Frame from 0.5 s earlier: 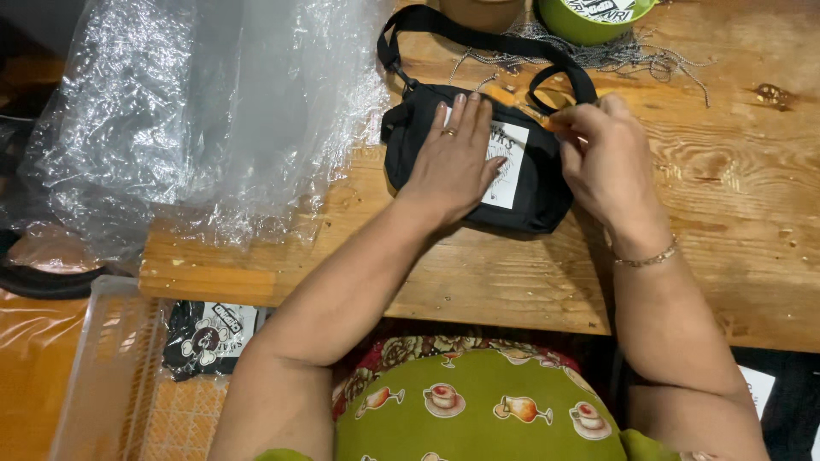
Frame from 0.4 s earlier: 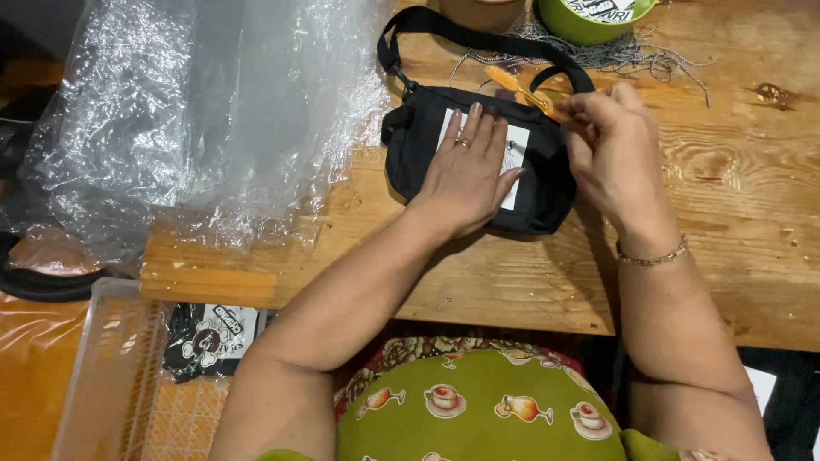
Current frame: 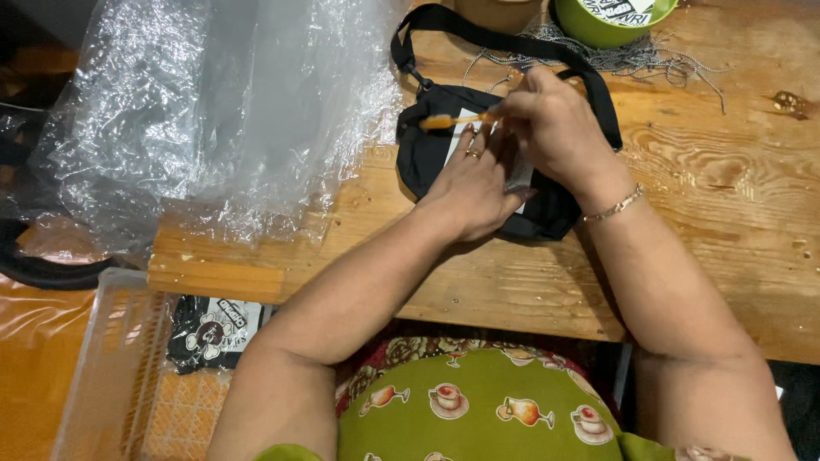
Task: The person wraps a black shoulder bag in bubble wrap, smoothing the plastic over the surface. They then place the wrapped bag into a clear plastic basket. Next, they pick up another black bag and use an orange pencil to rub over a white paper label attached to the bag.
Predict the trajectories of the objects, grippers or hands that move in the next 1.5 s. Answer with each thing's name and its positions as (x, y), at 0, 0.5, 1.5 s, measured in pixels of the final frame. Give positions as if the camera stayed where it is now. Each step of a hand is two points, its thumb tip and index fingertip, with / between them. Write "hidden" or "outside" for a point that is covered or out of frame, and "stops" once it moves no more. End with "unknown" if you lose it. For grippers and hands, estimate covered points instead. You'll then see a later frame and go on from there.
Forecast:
orange pencil-like brush: (464, 120) (517, 85) (474, 128)
right hand: (511, 117)/(500, 113) (536, 96)/(516, 85) (529, 128)/(519, 119)

